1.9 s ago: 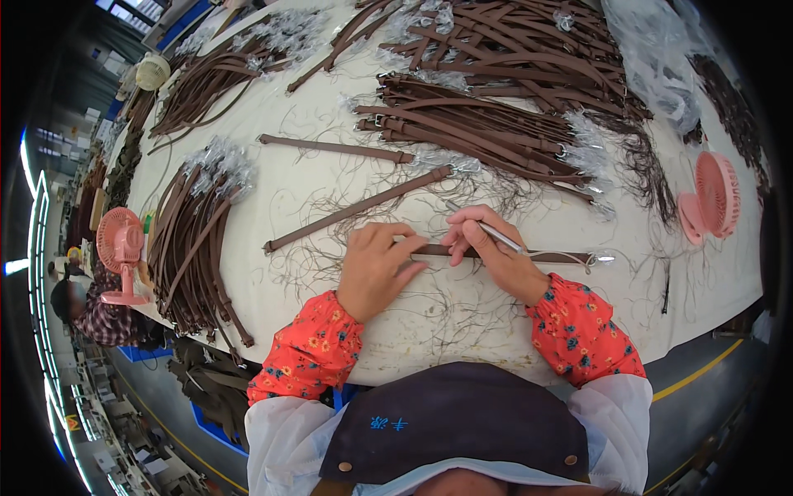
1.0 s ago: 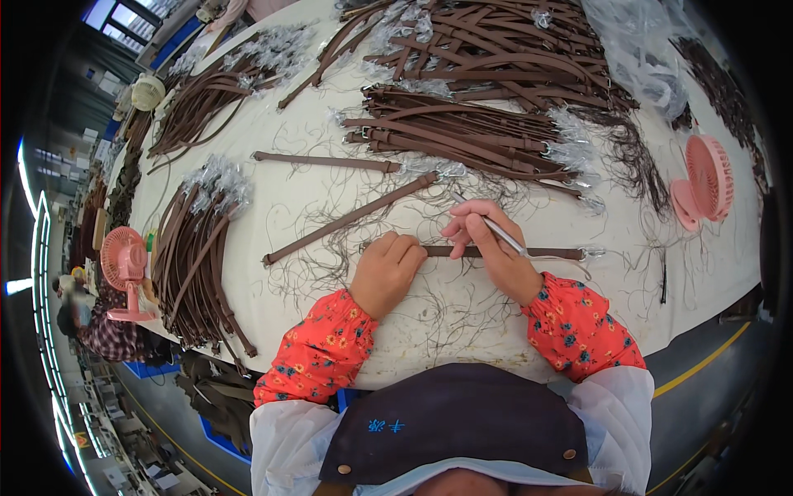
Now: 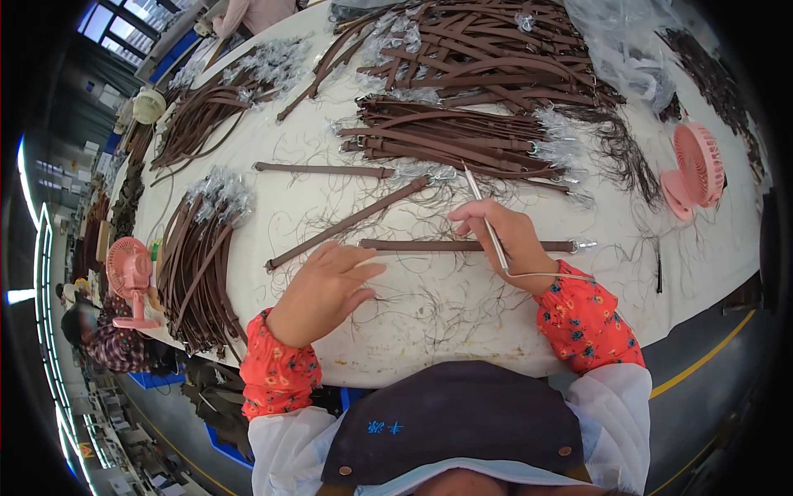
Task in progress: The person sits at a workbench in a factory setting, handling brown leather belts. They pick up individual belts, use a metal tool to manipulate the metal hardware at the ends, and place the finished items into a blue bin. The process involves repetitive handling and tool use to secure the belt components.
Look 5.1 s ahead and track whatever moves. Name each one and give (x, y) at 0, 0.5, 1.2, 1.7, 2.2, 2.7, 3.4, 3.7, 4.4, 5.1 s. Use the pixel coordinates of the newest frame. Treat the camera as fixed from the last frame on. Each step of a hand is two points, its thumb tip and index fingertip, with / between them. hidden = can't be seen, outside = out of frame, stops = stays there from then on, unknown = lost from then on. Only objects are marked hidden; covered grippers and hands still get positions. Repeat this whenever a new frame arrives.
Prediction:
brown leather strap with metal clasp: (473, 246) (444, 248) (352, 197) (156, 218) hidden hidden hidden hidden hidden hidden
brown leather strap with metal clasp: (352, 219) (352, 219) (352, 219) (352, 219) (352, 219) (350, 216) (399, 255) (444, 239) (440, 259) (421, 269)
silver pen-shaped tool with cord: (488, 224) (530, 248) (564, 235) (518, 273) (475, 296) (517, 257) (496, 259) (542, 252) (580, 265) (567, 267)
left hand: (371, 287)/(380, 267) (411, 261)/(422, 225) (261, 226)/(261, 216) (138, 256)/(134, 248) (211, 259)/(200, 244) (373, 210)/(372, 199) (405, 258)/(406, 253) (385, 248)/(389, 227) (329, 266)/(334, 249) (298, 268)/(304, 249)
right hand: (467, 228)/(462, 216) (527, 253)/(522, 243) (543, 231)/(544, 218) (495, 272)/(490, 265) (471, 304)/(462, 295) (500, 254)/(497, 244) (466, 288)/(472, 256) (514, 259)/(524, 252) (556, 273)/(564, 267) (538, 287)/(548, 273)

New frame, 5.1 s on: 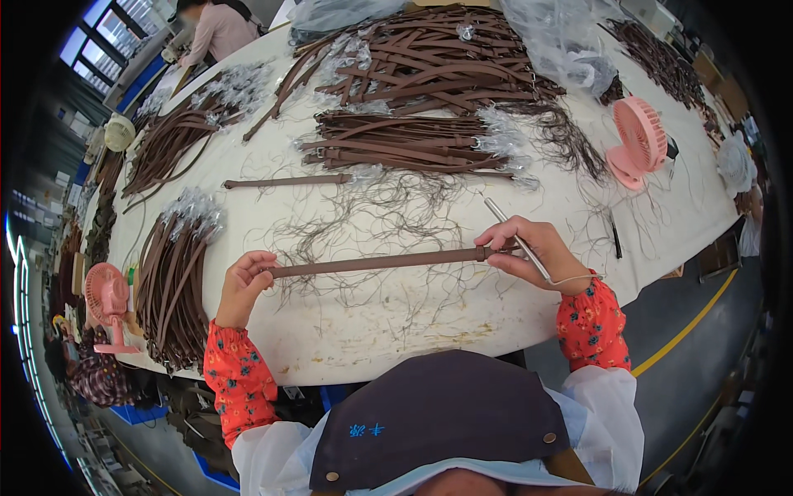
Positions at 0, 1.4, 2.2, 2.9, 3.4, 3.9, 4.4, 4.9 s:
brown leather strap with metal clasp: (382, 262) (376, 269) (141, 230) hidden hidden hidden hidden hidden
brown leather strap with metal clasp: (289, 181) (289, 181) (289, 181) (288, 180) (334, 222) (398, 235) (400, 243) (390, 244)
silver pen-shaped tool with cord: (517, 239) (524, 225) (528, 226) (497, 228) (470, 236) (546, 223) (559, 223) (559, 224)
left hand: (269, 275)/(273, 258) (275, 272)/(281, 268) (144, 229)/(143, 228) (322, 191)/(324, 174) (379, 227)/(379, 216) (308, 252)/(308, 245) (302, 268)/(303, 255) (278, 262)/(271, 270)
right hand: (493, 262)/(500, 247) (500, 235)/(501, 227) (507, 223)/(503, 222) (481, 230)/(476, 228) (445, 241)/(450, 232) (521, 233)/(528, 228) (533, 233)/(539, 225) (535, 224)/(539, 222)

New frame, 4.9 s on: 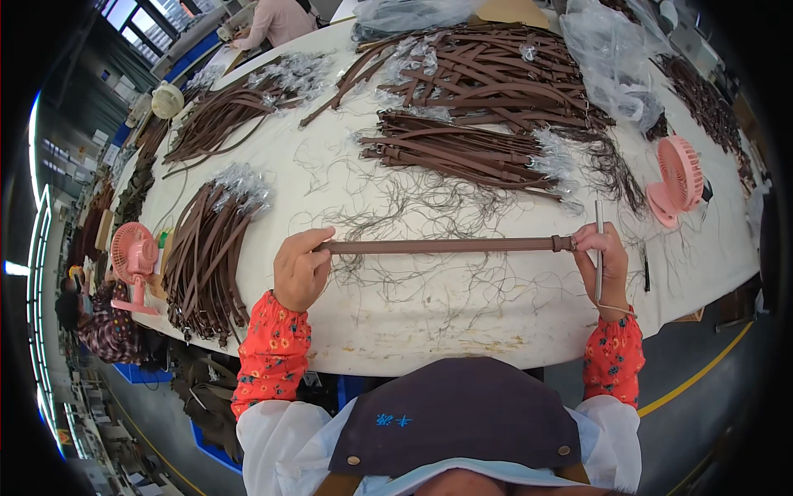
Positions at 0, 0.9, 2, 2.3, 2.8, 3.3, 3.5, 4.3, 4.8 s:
brown leather strap with metal clasp: (446, 246) (433, 269) hidden hidden hidden hidden hidden hidden hidden
brown leather strap with metal clasp: hidden hidden hidden (475, 177) (491, 232) (444, 253) (439, 259) stops
silver pen-shaped tool with cord: (600, 250) (553, 268) (581, 234) (578, 235) (552, 238) (521, 265) (516, 271) (517, 272) (537, 263)
left hand: (329, 247)/(323, 253) (428, 288)/(437, 264) (364, 208)/(368, 185) (485, 198)/(494, 181) (475, 230)/(477, 222) (459, 259)/(463, 239) (487, 273)/(492, 262) (482, 274)/(487, 265) (467, 277)/(466, 275)
right hand: (577, 248)/(583, 246) (524, 279)/(536, 272) (566, 223)/(562, 218) (567, 226)/(560, 222) (529, 248)/(540, 242) (512, 274)/(514, 268) (506, 281)/(509, 274) (504, 284)/(507, 275) (519, 262)/(516, 248)

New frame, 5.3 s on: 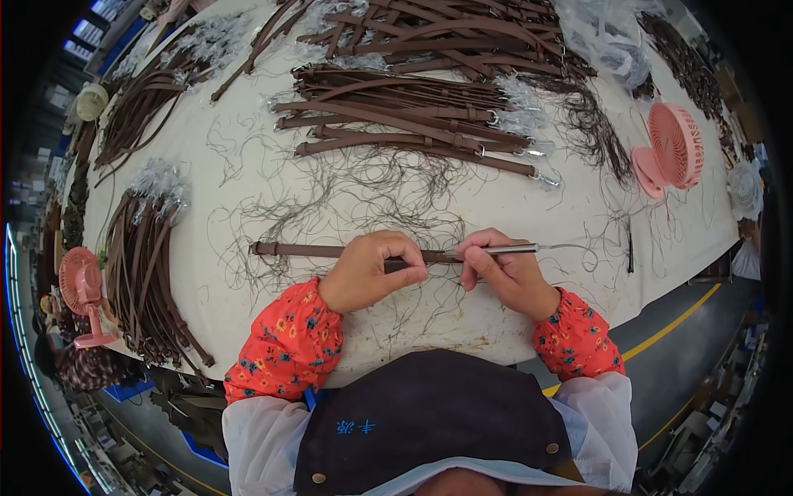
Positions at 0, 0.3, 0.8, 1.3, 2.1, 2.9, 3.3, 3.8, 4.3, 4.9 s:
left hand: (420, 276)/(416, 273) (421, 277)/(416, 275) (421, 278)/(417, 275) (423, 265)/(422, 251) (418, 264)/(421, 259) (419, 283)/(421, 279) (420, 291)/(421, 285) (409, 272)/(407, 267) (411, 270)/(410, 265) (414, 263)/(417, 251)
right hand: (470, 254)/(458, 251) (468, 253)/(458, 251) (467, 254)/(458, 253) (486, 245)/(474, 240) (481, 247)/(465, 250) (468, 256)/(459, 259) (469, 257)/(458, 259) (464, 261)/(451, 264) (463, 263)/(451, 264) (467, 258)/(454, 260)

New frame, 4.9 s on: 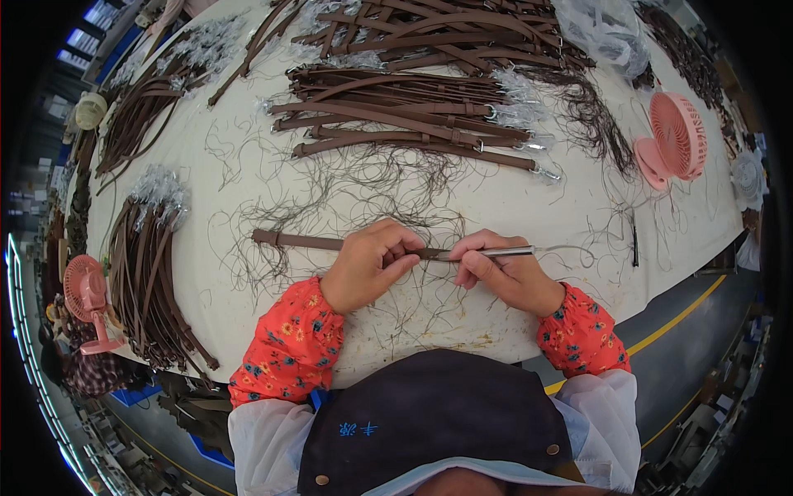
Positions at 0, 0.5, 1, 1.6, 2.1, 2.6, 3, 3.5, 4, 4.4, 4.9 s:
silver pen-shaped tool with cord: (493, 252) (501, 242) (490, 252) (497, 245) (503, 239) (502, 236) (490, 251) (489, 252) (488, 253) (503, 236) (608, 240)
left hand: (415, 261)/(417, 249) (422, 281)/(423, 276) (413, 262)/(418, 252) (411, 261)/(418, 251) (419, 265)/(424, 253) (416, 287)/(415, 283) (415, 290)/(399, 287) (416, 289)/(400, 285) (415, 289)/(402, 285) (408, 270)/(425, 260) (416, 256)/(420, 242)

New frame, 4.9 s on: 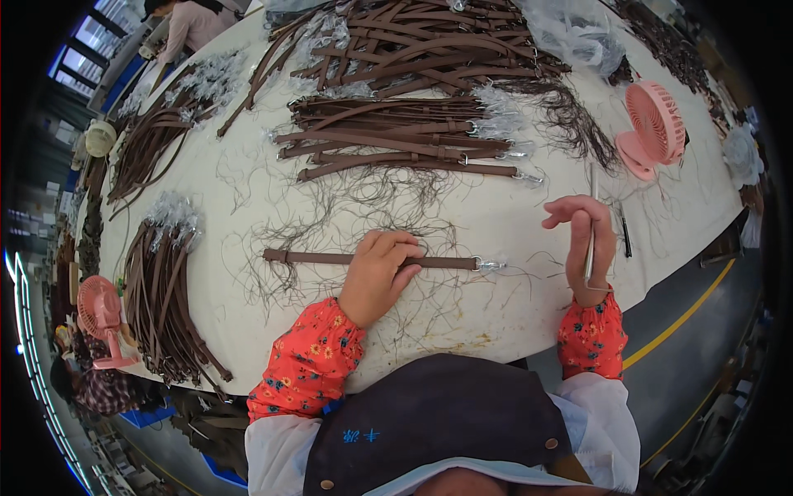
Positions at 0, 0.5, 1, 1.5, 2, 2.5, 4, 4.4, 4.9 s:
brown leather strap with metal clasp: (374, 260) (370, 273) (369, 287) (369, 291) (370, 293) (370, 293) (366, 293) stops
silver pen-shaped tool with cord: (591, 231) (629, 244) (633, 243) (605, 254) (522, 270) (547, 259) (455, 284) stops
black thread snips: (624, 233) (625, 236) (629, 237) (577, 254) (507, 271) (528, 248) (435, 286) stops
left hand: (414, 265)/(417, 252) (412, 269)/(409, 265) (412, 284)/(420, 279) (412, 286)/(419, 281) (413, 286)/(416, 284) (412, 285)/(418, 284) (410, 287)/(416, 293) stops
right hand: (578, 212)/(567, 204) (625, 240)/(628, 228) (631, 240)/(633, 223) (589, 246)/(586, 232) (509, 274)/(506, 256) (534, 254)/(524, 238) (436, 293)/(438, 281) stops

